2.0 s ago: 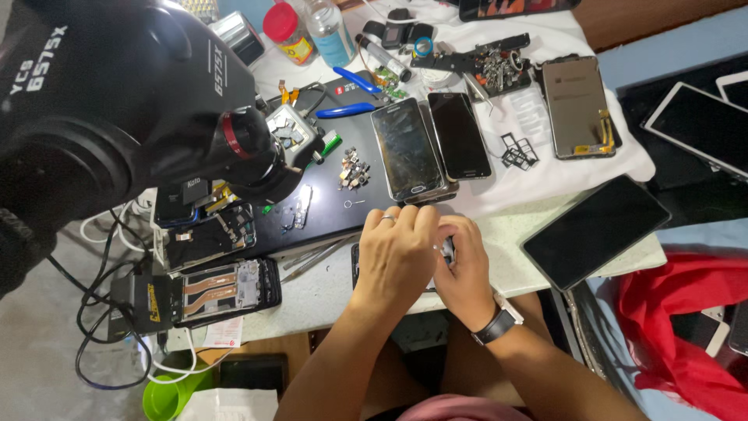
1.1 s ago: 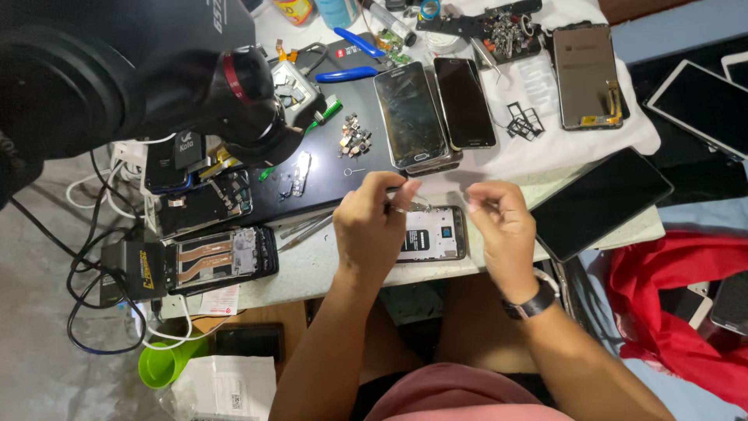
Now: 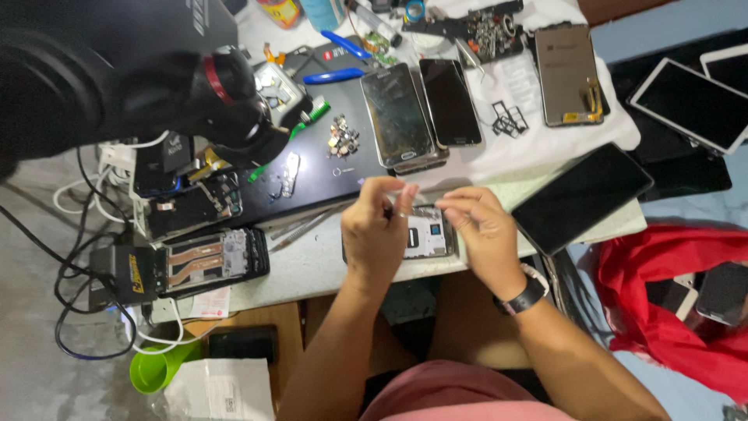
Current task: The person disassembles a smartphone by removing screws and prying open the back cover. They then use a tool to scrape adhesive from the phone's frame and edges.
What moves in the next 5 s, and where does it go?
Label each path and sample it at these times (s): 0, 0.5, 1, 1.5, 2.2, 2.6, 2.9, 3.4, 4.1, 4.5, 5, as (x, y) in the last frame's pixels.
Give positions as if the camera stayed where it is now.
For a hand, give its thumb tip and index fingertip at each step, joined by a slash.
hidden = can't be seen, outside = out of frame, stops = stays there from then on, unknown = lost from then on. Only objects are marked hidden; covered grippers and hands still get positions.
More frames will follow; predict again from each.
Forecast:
silver screwdriver with red cap: (403, 209) (417, 204) (420, 202) hidden hidden hidden hidden hidden hidden hidden hidden
left hand: (414, 182)/(401, 183) (429, 183)/(419, 181) (428, 182)/(421, 181) (451, 209)/(454, 199) (450, 209)/(451, 200) (462, 200)/(461, 192) (458, 197)/(456, 191) (451, 194)/(448, 188) (458, 194)/(455, 187) (460, 190)/(456, 186) (460, 199)/(464, 184)
right hand: (447, 213)/(440, 204) (447, 224)/(459, 177) (449, 225)/(458, 178) (446, 221)/(454, 188) (436, 209)/(446, 207) (437, 212)/(452, 200) (440, 211)/(445, 199) (442, 207)/(441, 194) (440, 209)/(444, 192) (439, 209)/(448, 184) (434, 213)/(446, 191)

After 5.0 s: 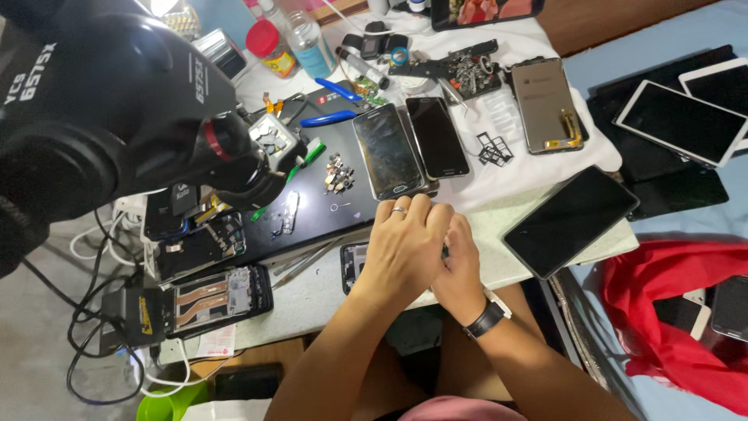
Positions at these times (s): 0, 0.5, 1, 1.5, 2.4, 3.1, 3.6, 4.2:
opened smartphone with exposed battery: (393, 265) (388, 267) (386, 262) (386, 262) (386, 262) (412, 256) (417, 239) (413, 241)
silver screwdriver with red cap: hidden hidden hidden (393, 235) (394, 240) (335, 275) (329, 266) (321, 260)
left hand: (439, 229)/(442, 214) (431, 230)/(435, 210) (420, 227)/(426, 212) (403, 216)/(389, 221) (389, 215)/(382, 222) (303, 269)/(309, 267) (310, 268)/(310, 264) (310, 270)/(311, 268)
right hand: (421, 242)/(430, 220) (434, 248)/(449, 208) (457, 239)/(456, 209) (447, 239)/(443, 223) (423, 253)/(429, 240) (437, 256)/(454, 225) (457, 234)/(461, 203) (454, 234)/(456, 202)

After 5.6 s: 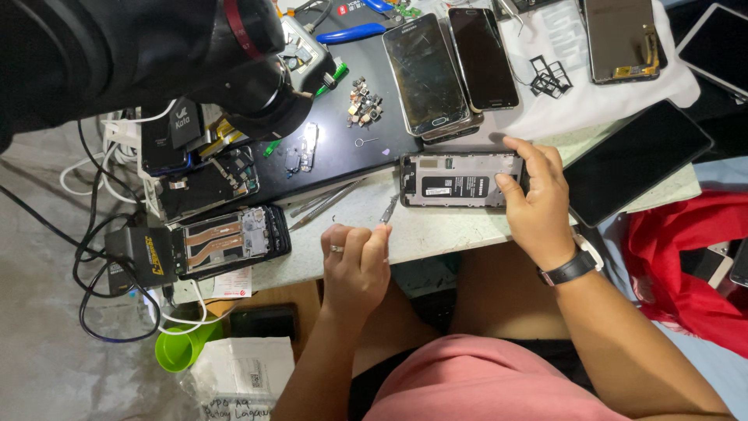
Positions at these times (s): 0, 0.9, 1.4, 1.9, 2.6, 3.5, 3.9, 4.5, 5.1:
opened smartphone with exposed battery: (460, 180) (462, 182) (462, 182) (456, 190) (460, 193) stops
left hand: (387, 232)/(384, 230) (385, 226)/(379, 228) (389, 219)/(385, 226) (388, 224)/(389, 223) (394, 203)/(400, 198) (390, 195)/(391, 194) (397, 193)/(398, 187) (400, 198)/(407, 187) (403, 187)/(404, 182)
right hand: (499, 177)/(507, 142) (499, 178)/(507, 142) (498, 179)/(505, 141) (495, 183)/(491, 150) (385, 207)/(392, 188) (394, 204)/(396, 197) (397, 208)/(396, 196) (395, 207)/(397, 185) (396, 203)/(395, 178)

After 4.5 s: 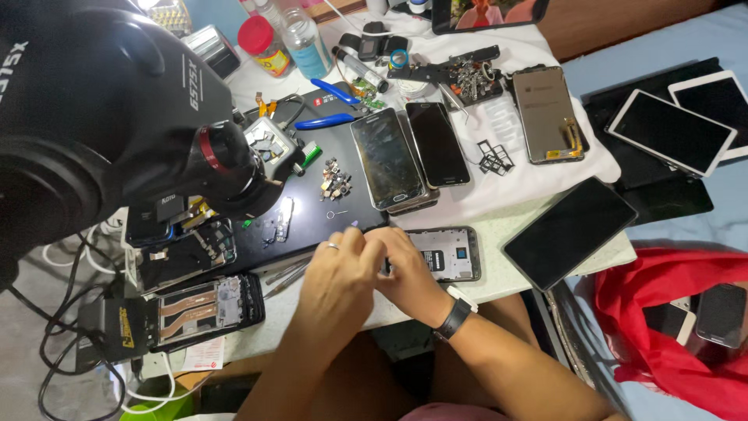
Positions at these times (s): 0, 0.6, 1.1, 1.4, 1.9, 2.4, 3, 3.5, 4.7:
opened smartphone with exposed battery: (427, 255) (427, 254) (424, 253) (421, 253) (421, 253) (421, 253) (421, 253) (421, 253) (442, 264)
left hand: (366, 265)/(372, 255) (368, 255)/(368, 251) (364, 258)/(368, 244) (366, 244)/(355, 250) (360, 254)/(349, 257) (330, 246)/(317, 250) (313, 247)/(306, 253) (337, 247)/(331, 254) (326, 285)/(321, 280)
right hand: (367, 270)/(367, 250) (368, 266)/(364, 244) (369, 265)/(367, 235) (402, 259)/(378, 220) (402, 257)/(379, 222) (391, 254)/(374, 233) (378, 243)/(373, 239) (370, 253)/(359, 240) (452, 260)/(457, 248)

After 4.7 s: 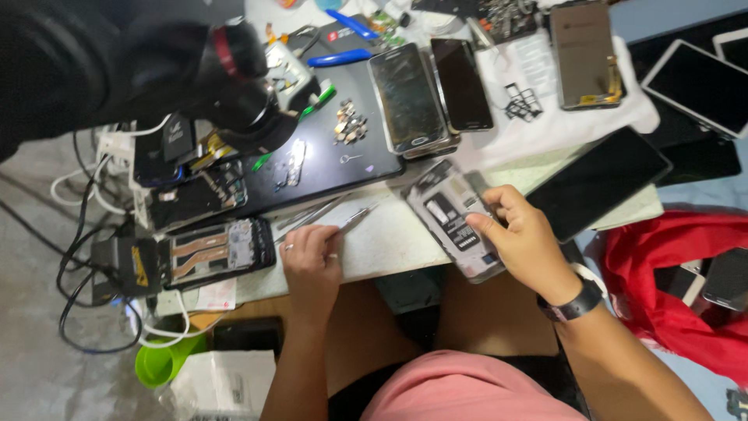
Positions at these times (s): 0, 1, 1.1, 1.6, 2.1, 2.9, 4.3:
opened smartphone with exposed battery: (457, 220) (462, 192) (461, 191) (458, 193) (457, 193) (452, 195) (453, 186)
left hand: (337, 237)/(333, 230) (433, 214)/(432, 191) (432, 216)/(431, 193) (428, 217)/(426, 195) (430, 213)/(433, 200) (427, 212)/(429, 203) (447, 237)/(434, 214)
right hand: (468, 216)/(473, 203) (471, 194)/(481, 182) (470, 194)/(481, 183) (466, 194)/(479, 183) (477, 187)/(468, 182) (470, 196)/(467, 182) (464, 214)/(469, 178)

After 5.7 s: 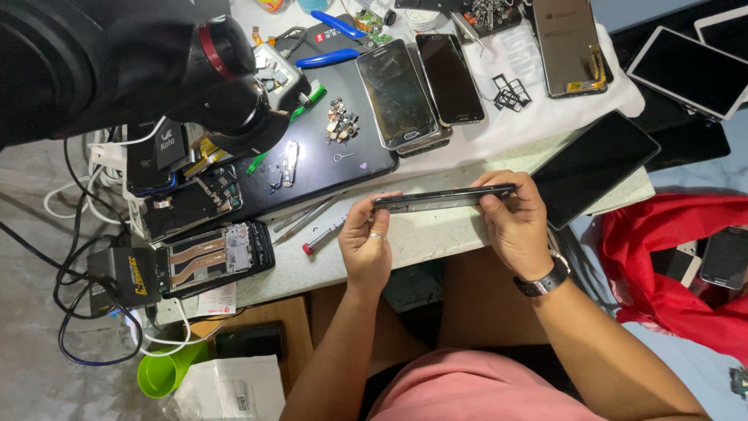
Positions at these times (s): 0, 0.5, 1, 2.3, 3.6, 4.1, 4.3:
opened smartphone with exposed battery: (444, 199) (445, 205) (444, 208) (447, 177) (445, 173) (438, 176) (436, 174)
left hand: (385, 214)/(385, 199) (388, 216)/(389, 196) (399, 222)/(392, 195) (424, 234)/(424, 226) (428, 235)/(425, 226) stops
right hand: (483, 200)/(492, 187) (484, 203)/(486, 197) (482, 209)/(484, 202) (456, 190)/(458, 145) (448, 197)/(454, 141) (433, 233)/(449, 146) (436, 231)/(443, 142)

